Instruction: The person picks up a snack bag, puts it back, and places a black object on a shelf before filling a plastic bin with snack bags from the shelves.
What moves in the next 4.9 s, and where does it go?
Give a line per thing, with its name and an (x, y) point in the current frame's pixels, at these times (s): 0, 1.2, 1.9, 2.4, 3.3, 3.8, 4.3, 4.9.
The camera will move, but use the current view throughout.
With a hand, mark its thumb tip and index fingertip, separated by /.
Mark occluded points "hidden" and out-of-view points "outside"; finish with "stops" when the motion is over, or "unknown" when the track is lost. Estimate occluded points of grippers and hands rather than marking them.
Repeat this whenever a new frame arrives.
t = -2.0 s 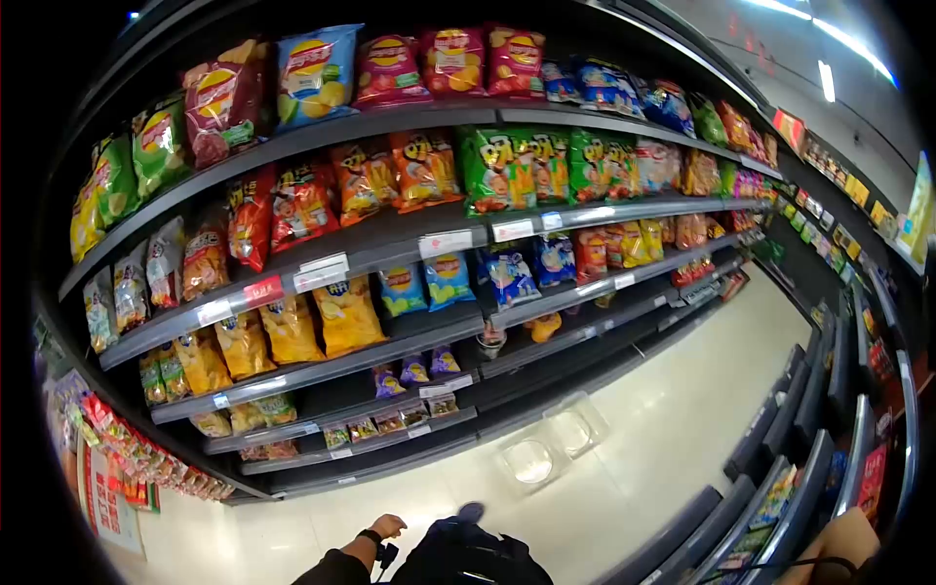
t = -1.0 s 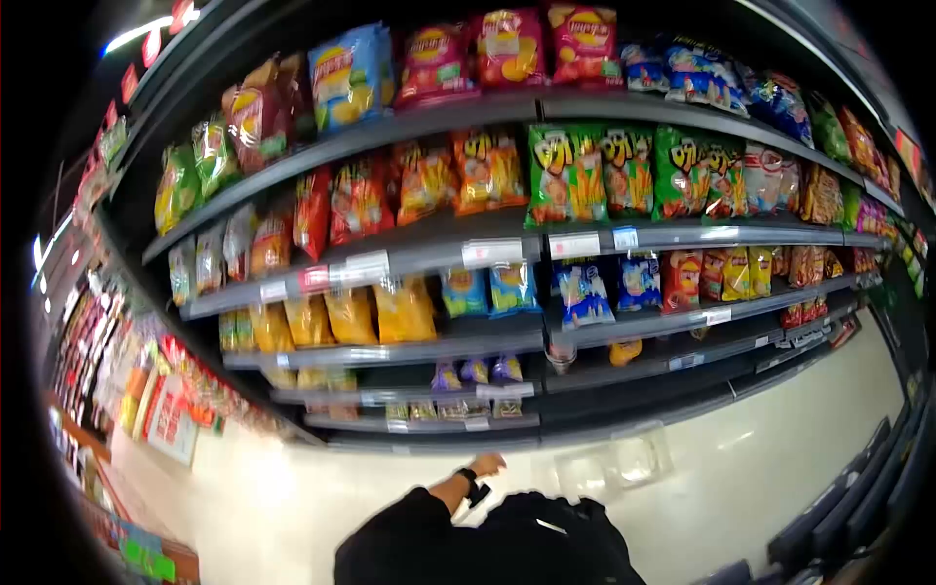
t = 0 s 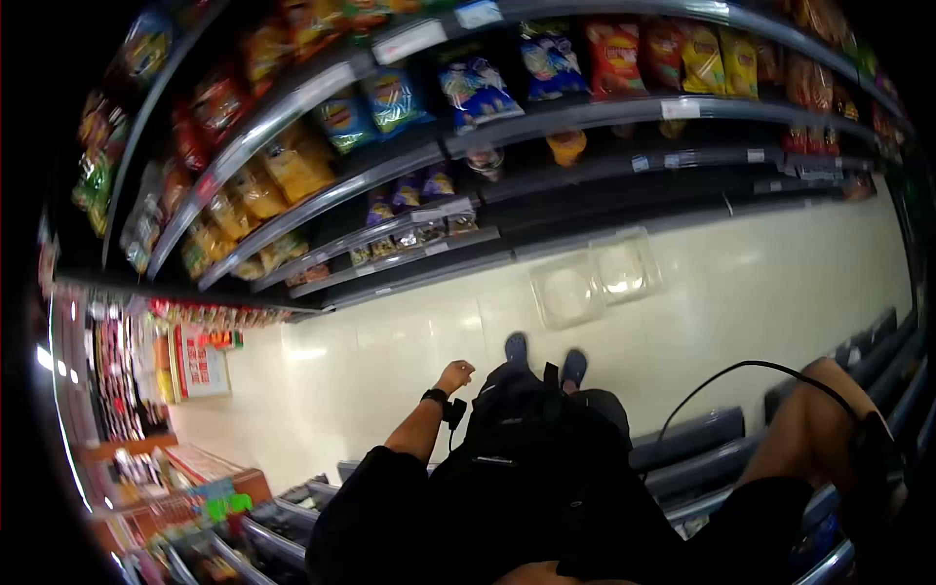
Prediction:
clear plastic bin: (567, 290) (557, 300) (449, 298) (330, 330) (231, 301) (226, 300) (231, 299) (232, 295)
yellow Lay's chip bag: hidden hidden hidden (98, 213) (98, 213) (98, 213) (98, 213) (105, 191)
left hand: (472, 370)/(474, 372) (541, 336)/(540, 330) (408, 387)/(404, 382) (293, 419)/(293, 413) (207, 360)/(202, 347) (190, 347)/(200, 335) (190, 341)/(199, 329) (192, 339)/(200, 324)
right hand: (899, 149)/(898, 140) (587, 319)/(589, 324) (512, 322)/(507, 305) (361, 353)/(356, 342) (219, 310)/(220, 296) (206, 331)/(206, 312) (137, 302)/(140, 291) (95, 206)/(89, 178)

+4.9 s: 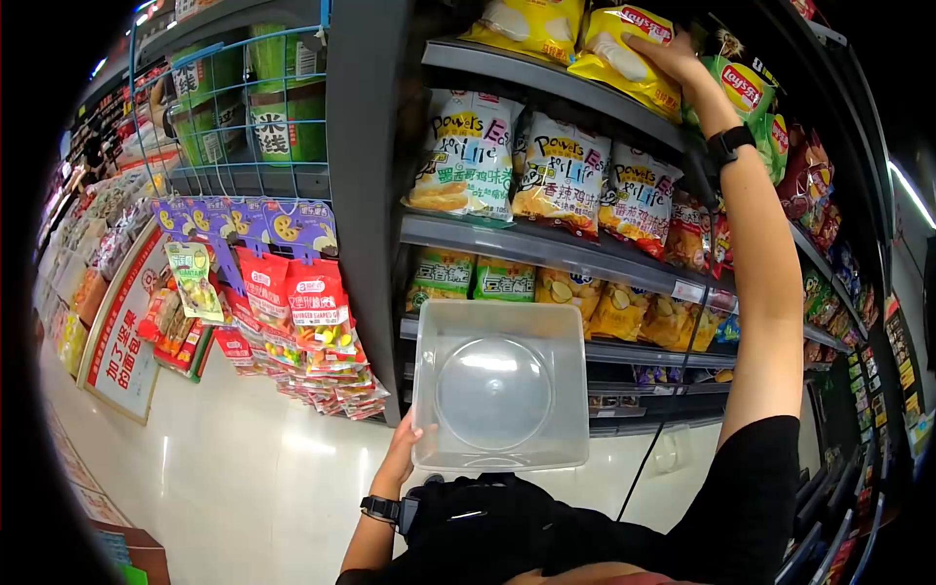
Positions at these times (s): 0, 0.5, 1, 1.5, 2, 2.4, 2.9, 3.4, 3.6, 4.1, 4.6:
clear plastic bin: (500, 386) (502, 385) (505, 382) (513, 386) (505, 392) (497, 396) (488, 399) (465, 396) (467, 395) (476, 384) (488, 388)
yellow Lay's chip bag: (629, 56) (636, 37) (504, 375) (483, 372) (474, 386) (467, 392) (455, 393) (432, 391) (436, 390) (448, 379) hidden
yellow Lay's chip bag: (526, 23) (526, 23) (526, 23) (526, 23) (526, 23) (526, 23) (526, 23) (526, 23) (514, 9) (578, 201) (470, 376)
left hand: (419, 431)/(423, 404) (422, 430)/(424, 406) (440, 431)/(435, 394) (451, 447)/(445, 410) (440, 446)/(431, 415) (429, 451)/(424, 422) (418, 456)/(412, 423) (398, 459)/(391, 426) (400, 456)/(393, 423) (410, 444)/(407, 413) (422, 444)/(417, 412)
right hand: (629, 37)/(669, 25) (657, 1)/outside (507, 368)/(526, 317) (486, 369)/(511, 335) (490, 360)/(509, 342) (506, 390)/(504, 345) (609, 20)/(599, 8) (528, 27)/(553, 36) (538, 6)/(547, 19) (626, 254)/(627, 211) (499, 394)/(510, 364)

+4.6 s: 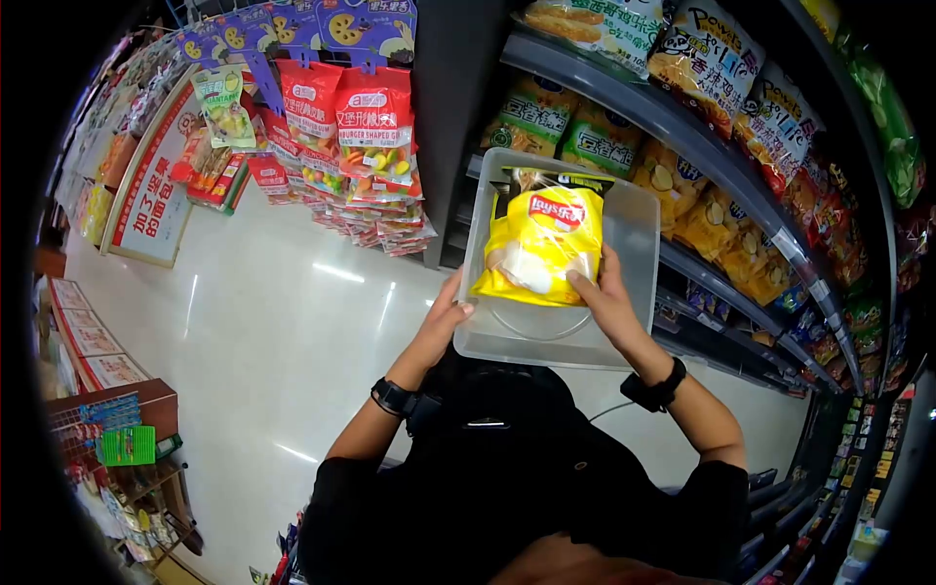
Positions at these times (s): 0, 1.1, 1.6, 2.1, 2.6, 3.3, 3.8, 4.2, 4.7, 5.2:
clear plastic bin: (560, 260) (553, 269) (535, 275) (527, 269) (533, 265) (544, 263) (551, 268) (542, 270) (521, 277) (520, 265)
yellow Lay's chip bag: (544, 241) (523, 243) (501, 250) (491, 246) (501, 239) (484, 242) hidden hidden hidden hidden
yellow Lay's chip bag: hidden hidden hidden hidden hidden (551, 254) (541, 236) (514, 232) (496, 243) (492, 233)
left hand: (468, 308)/(469, 267) (453, 311)/(463, 275) (435, 323)/(444, 285) (426, 322)/(434, 285) (430, 313)/(439, 278) (454, 318)/(451, 274) (455, 325)/(457, 278) (443, 326)/(450, 284) (427, 336)/(431, 296) (423, 327)/(430, 288)
right hand: (574, 273)/(592, 240) (604, 270)/(598, 229) unknown

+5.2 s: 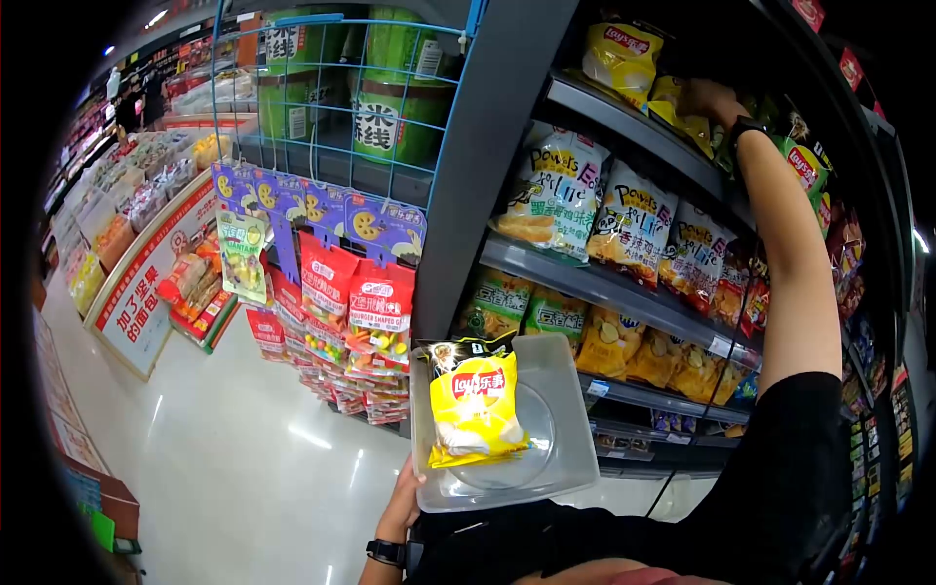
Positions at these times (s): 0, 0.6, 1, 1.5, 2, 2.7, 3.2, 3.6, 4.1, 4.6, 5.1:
clear plastic bin: (502, 424) (501, 416) (496, 421) (506, 422) (520, 429) (527, 433) (533, 439) stops
yellow Lay's chip bag: hidden hidden hidden hidden hidden hidden (513, 402) (507, 416) stops
yellow Lay's chip bag: (475, 401) (475, 393) (475, 396) (489, 398) (499, 403) (494, 429) (513, 472) (502, 481) (503, 487) (507, 490) (509, 493)
yellow Lay's chip bag with red back label: (680, 113) (681, 109) (700, 84) (777, 158) (618, 378) (568, 413) (570, 412) (563, 419) (562, 427) (570, 434) (600, 392)
left hand: (425, 479)/(426, 448) (423, 469)/(425, 439) (422, 475)/(424, 446) (429, 468)/(430, 441) (440, 467)/(444, 442) (448, 468)/(451, 442) (456, 472)/(458, 446) (459, 460)/(461, 445) (463, 474)/(461, 449) (461, 479)/(463, 452) (457, 483)/(461, 452)
right hand: (681, 109)/(684, 91) (687, 102)/(687, 93) (722, 74)/(728, 54) (842, 203)/(850, 197) (652, 390)/(653, 365) (573, 454)/(567, 429) (565, 451)/(562, 417) (573, 455)/(570, 420) (560, 454)/(563, 425) (571, 399)/(582, 373) (634, 376)/(636, 369)

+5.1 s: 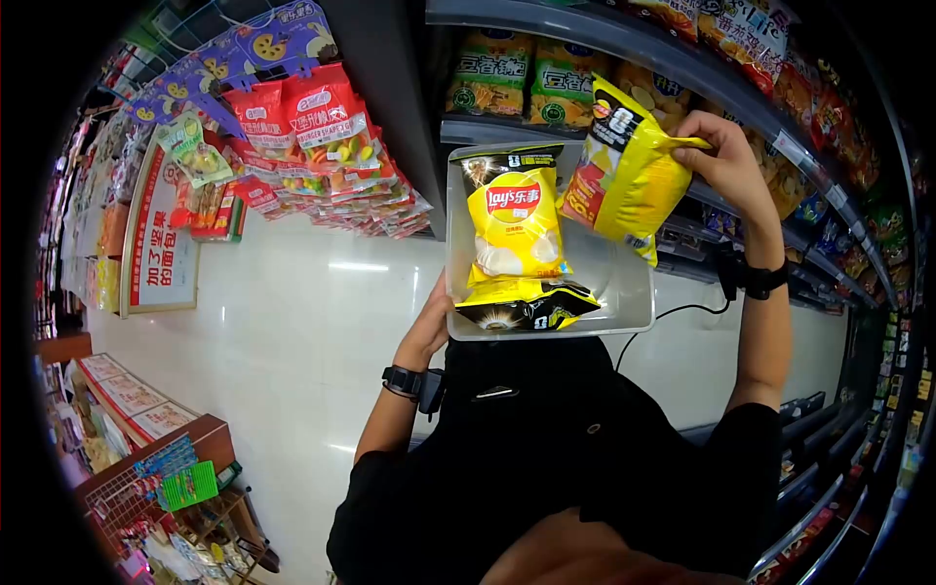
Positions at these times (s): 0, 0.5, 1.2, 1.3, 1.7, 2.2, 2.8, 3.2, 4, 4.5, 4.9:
yellow Lay's chip bag: (515, 216) (517, 216) (509, 220) (511, 221) (517, 219) (517, 218) (521, 216) (523, 217) (522, 195) hidden hidden
yellow Lay's chip bag: (525, 306) (529, 306) (537, 311) (540, 308) (536, 301) (539, 302) (547, 300) (545, 301) (547, 280) (524, 202) (528, 220)
yellow Lay's chip bag with red back label: (626, 173) (637, 187) (576, 197) (576, 198) (605, 209) (602, 226) (597, 223) (594, 218) (595, 197) (603, 237) (607, 231)
right hand: (675, 154)/(677, 145) (678, 133)/(667, 122) (584, 170)/(615, 126) (574, 191)/(608, 130) (618, 197)/(610, 151) (608, 198)/(598, 173) (596, 229)/(615, 162) (593, 220)/(617, 174) (583, 269)/(580, 239) (571, 180)/(561, 162) (565, 169)/(564, 139)

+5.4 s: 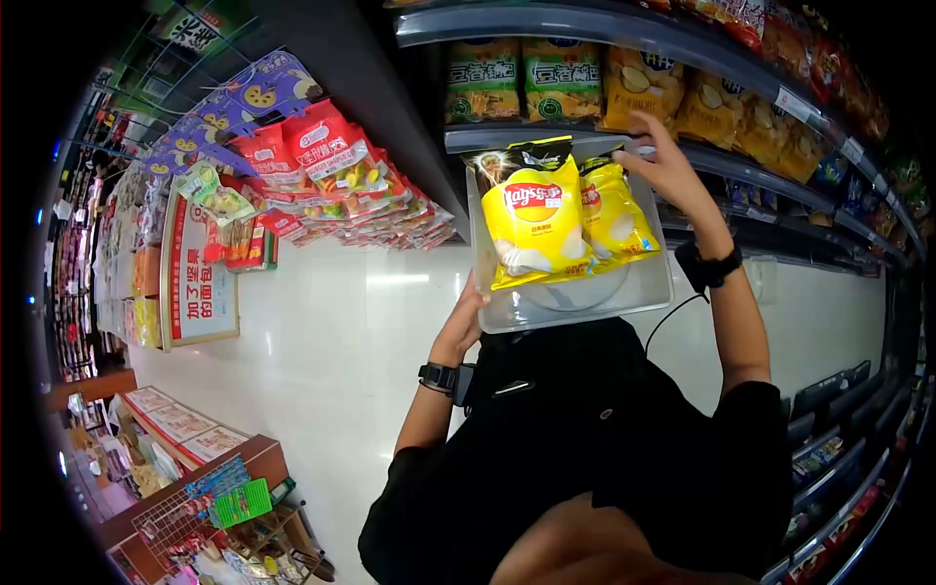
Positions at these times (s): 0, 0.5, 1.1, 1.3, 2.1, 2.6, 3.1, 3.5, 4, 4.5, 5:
clear plastic bin: (566, 235) (574, 240) (574, 242) (576, 235) (609, 216) (616, 208) (611, 207) (614, 207) (616, 204) (611, 206) (609, 207)
yellow Lay's chip bag: (532, 216) (545, 215) (547, 218) (544, 212) (575, 195) (593, 187) (588, 181) stops
yellow Lay's chip bag with red back label: (616, 214) (622, 219) (627, 235) (630, 226) (661, 202) (666, 200) (661, 195) stops
left hand: (488, 299)/(492, 262) (487, 295)/(495, 258) (489, 293)/(495, 257) (484, 292)/(490, 258) (509, 274)/(509, 248) (531, 265)/(523, 229) (502, 203)/(500, 187) unknown
right hand: (619, 156)/(628, 117) (599, 256)/(591, 213) (660, 215)/(648, 195) (688, 244)/(694, 211) (710, 235)/(671, 221) (693, 287)/(679, 233) (692, 285)/(678, 235) (694, 285)/(679, 234) (694, 285)/(679, 232) (689, 286)/(674, 234) (688, 283)/(670, 231)

